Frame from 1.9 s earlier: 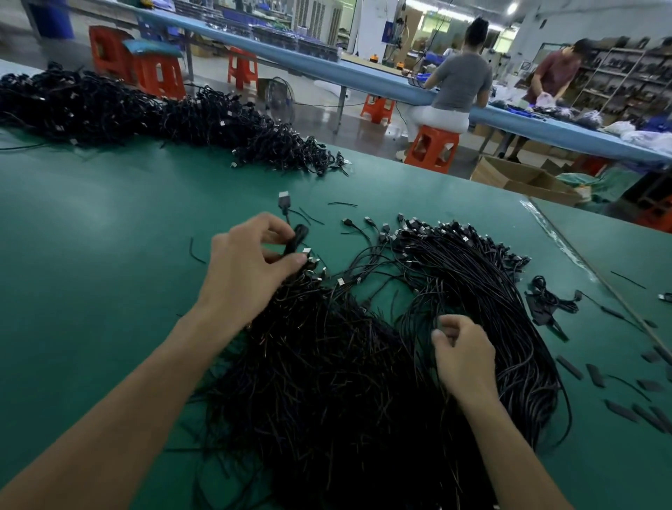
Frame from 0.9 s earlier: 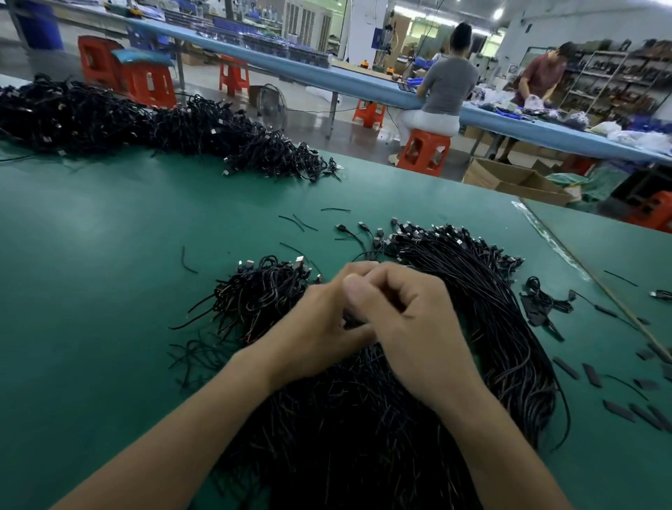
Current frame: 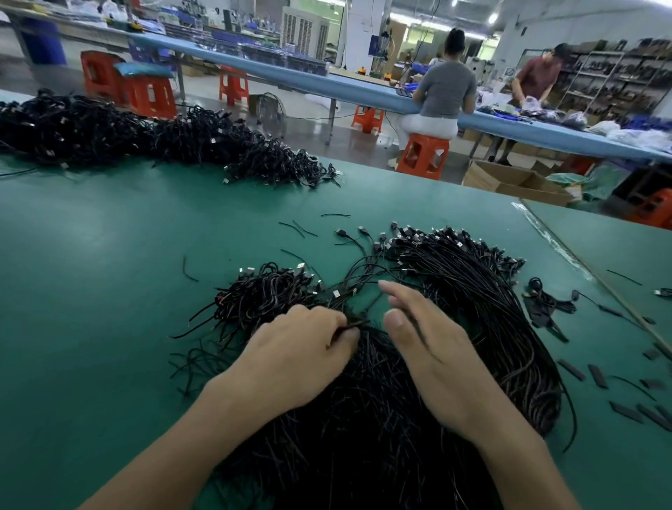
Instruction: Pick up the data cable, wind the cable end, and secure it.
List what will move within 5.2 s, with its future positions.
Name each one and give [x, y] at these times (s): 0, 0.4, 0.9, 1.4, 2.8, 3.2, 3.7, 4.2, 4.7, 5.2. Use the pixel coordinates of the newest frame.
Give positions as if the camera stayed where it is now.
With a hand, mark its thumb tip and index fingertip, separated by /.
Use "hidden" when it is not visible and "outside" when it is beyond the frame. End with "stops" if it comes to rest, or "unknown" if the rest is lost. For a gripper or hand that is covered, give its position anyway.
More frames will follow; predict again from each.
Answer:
black USB data cable: [359, 325] [384, 343] [322, 340] [324, 345] [351, 380] [329, 394] [328, 392] [290, 338] [296, 337] [329, 360]
left hand: [361, 321]/[333, 348] [384, 343]/[343, 408] [324, 288]/[354, 286] [353, 298]/[352, 344] [364, 326]/[371, 395] [364, 343]/[327, 397] [352, 318]/[359, 408] [291, 292]/[284, 348] [297, 300]/[302, 349] [355, 318]/[359, 332]
right hand: [392, 311]/[373, 288] [398, 299]/[410, 339] [336, 375]/[361, 404] [372, 324]/[361, 351] [354, 359]/[370, 360] [349, 364]/[363, 366] [339, 347]/[349, 352] [344, 391]/[363, 397] [359, 372]/[363, 377] [329, 341]/[320, 331]

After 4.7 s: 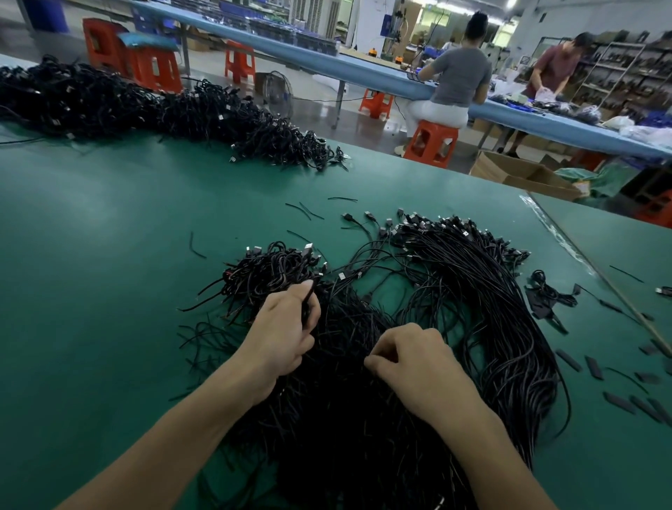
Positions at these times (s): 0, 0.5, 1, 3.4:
black USB data cable: [306, 313] [338, 335] [340, 328] [341, 357]
black twist tie: hidden [324, 297] [306, 300] [363, 320]
left hand: [306, 278]/[312, 325] [366, 296]/[368, 311] [347, 288]/[379, 277] [357, 278]/[383, 343]
right hand: [364, 351]/[368, 356] [339, 318]/[332, 307] [351, 306]/[345, 311] [341, 346]/[339, 340]

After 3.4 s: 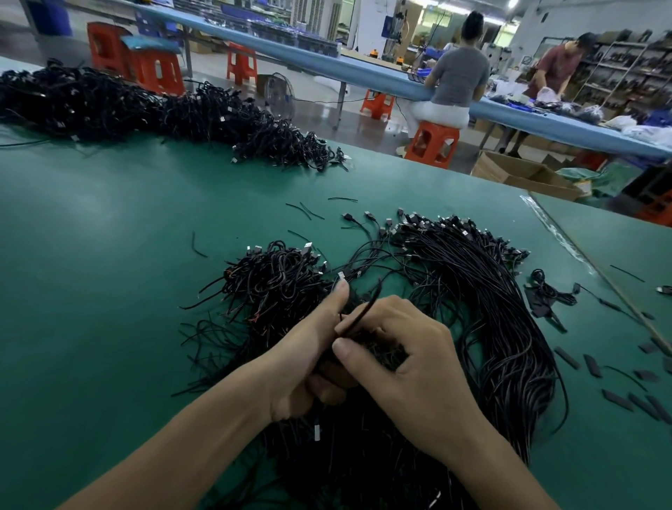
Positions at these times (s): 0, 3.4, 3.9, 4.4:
black USB data cable: [338, 352] [340, 353] [362, 293] [351, 286]
left hand: [355, 275]/[380, 339] [371, 325]/[380, 341] [373, 301]/[373, 299] [325, 263]/[351, 262]
right hand: [337, 340]/[335, 334] [384, 317]/[366, 314] [382, 292]/[384, 296] [360, 296]/[378, 307]

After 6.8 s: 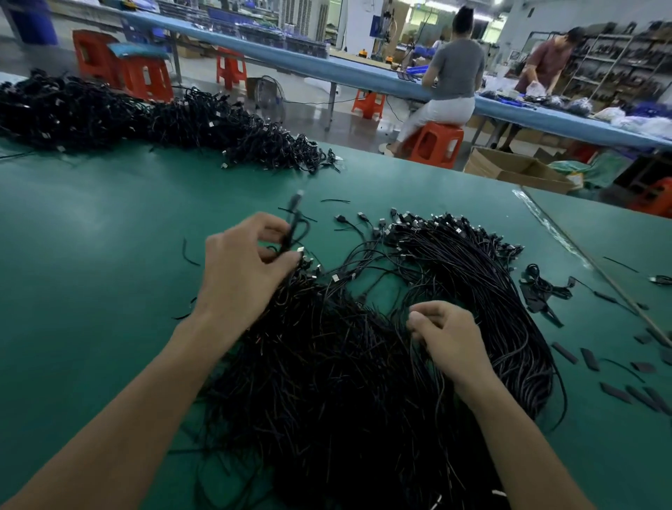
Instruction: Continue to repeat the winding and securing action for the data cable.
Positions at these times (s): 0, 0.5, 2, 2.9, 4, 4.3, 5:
black USB data cable: [292, 232] [277, 256] hidden hidden hidden hidden hidden
black USB data cable: hidden hidden [368, 293] [322, 309] [352, 341] [309, 309] [332, 343]
left hand: [302, 255]/[297, 227] [285, 254]/[280, 243] [352, 283]/[336, 305] [329, 265]/[350, 258] [365, 301]/[373, 361] [331, 254]/[328, 302] [363, 300]/[336, 363]
right hand: [414, 313]/[408, 313] [421, 320]/[423, 329] [401, 289]/[377, 285] [328, 342]/[341, 366] [355, 320]/[369, 324] [347, 294]/[347, 340] [351, 325]/[364, 324]

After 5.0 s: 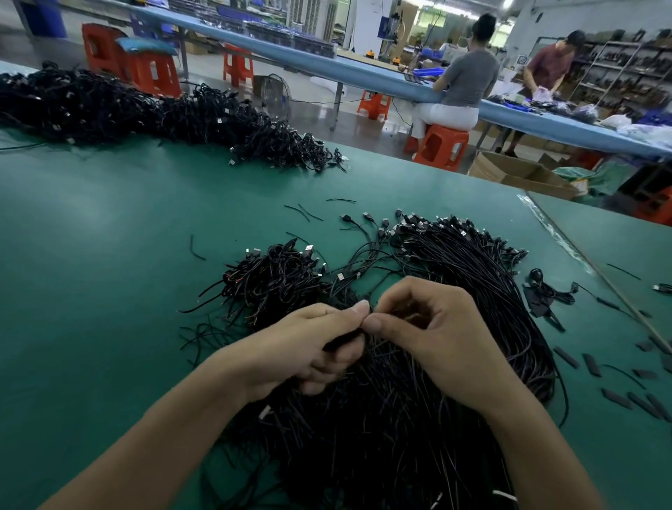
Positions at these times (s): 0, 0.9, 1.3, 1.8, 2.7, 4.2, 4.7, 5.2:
black USB data cable: [341, 339] [349, 347] [314, 299] [314, 307] [357, 331] [328, 365] [330, 367] [327, 383]
left hand: [373, 297]/[345, 359] [357, 289]/[374, 357] [310, 261]/[310, 317] [298, 259]/[319, 328] [358, 294]/[389, 295] [353, 332]/[341, 358] [372, 406]/[359, 381] [358, 422]/[352, 404]
right hand: [361, 322]/[373, 321] [349, 304]/[364, 310] [363, 381]/[374, 378] [372, 349]/[375, 353] [366, 346]/[377, 347] [351, 335]/[339, 344] [348, 354]/[345, 358] [347, 377]/[343, 376]

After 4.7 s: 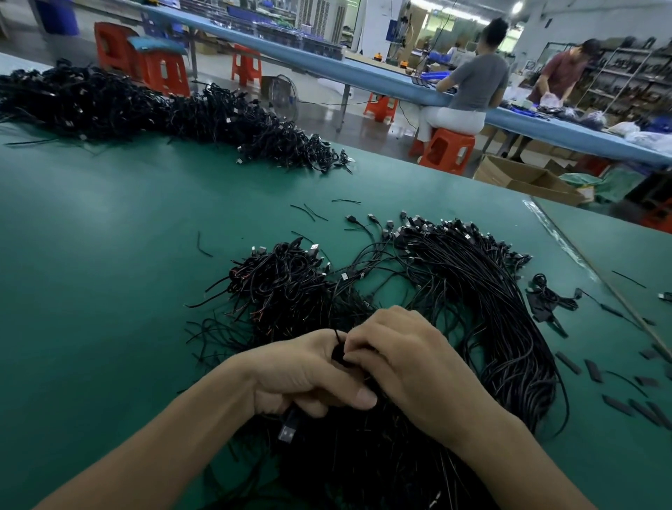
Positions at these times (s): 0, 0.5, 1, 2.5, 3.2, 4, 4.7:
black USB data cable: [334, 363] [330, 379] [333, 380] [362, 330] [367, 308] [366, 307] [323, 248]
left hand: [374, 401]/[362, 376] [360, 418]/[355, 399] [365, 403]/[356, 382] [346, 286]/[369, 294] [340, 291]/[359, 293] [345, 307]/[359, 300] [329, 266]/[322, 239]
right hand: [351, 351]/[348, 354] [350, 373]/[346, 372] [363, 365]/[344, 360] [358, 331]/[390, 339] [367, 320]/[403, 332] [376, 318]/[407, 335] [405, 321]/[406, 324]

